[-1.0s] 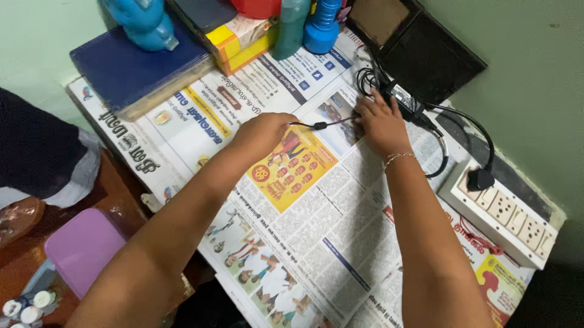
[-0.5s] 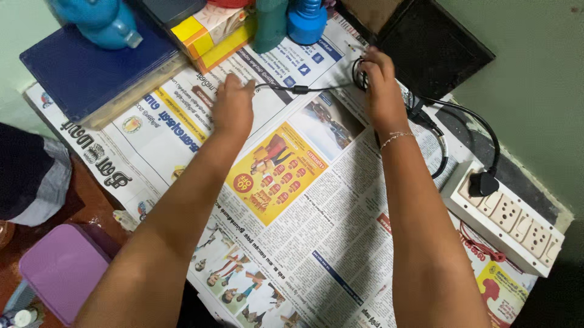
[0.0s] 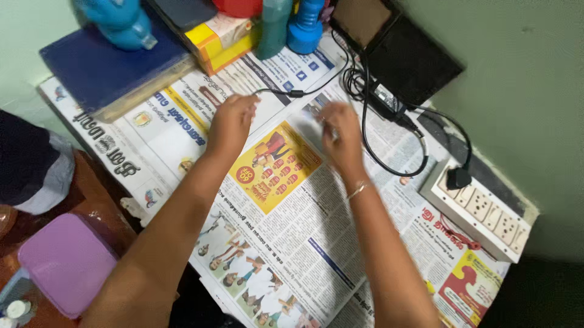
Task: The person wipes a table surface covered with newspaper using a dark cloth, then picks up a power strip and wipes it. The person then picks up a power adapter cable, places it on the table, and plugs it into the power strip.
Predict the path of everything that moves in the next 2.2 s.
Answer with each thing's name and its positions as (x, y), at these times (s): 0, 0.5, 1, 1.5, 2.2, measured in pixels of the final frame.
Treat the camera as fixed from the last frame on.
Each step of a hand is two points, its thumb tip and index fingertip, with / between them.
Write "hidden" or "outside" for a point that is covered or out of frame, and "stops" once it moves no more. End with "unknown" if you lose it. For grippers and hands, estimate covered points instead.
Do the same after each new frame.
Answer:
black power adapter with cable: (296, 94) (302, 106) (302, 106) (302, 106) hidden
purple plastic box: (67, 264) (67, 264) (67, 264) (92, 267) (65, 283)
left hand: (249, 112)/(255, 104) (160, 234)/(155, 219) outside outside/(60, 318) outside
right hand: (327, 125)/(321, 117) (185, 241)/(183, 233) outside outside/(72, 302) (71, 308)/(68, 312)

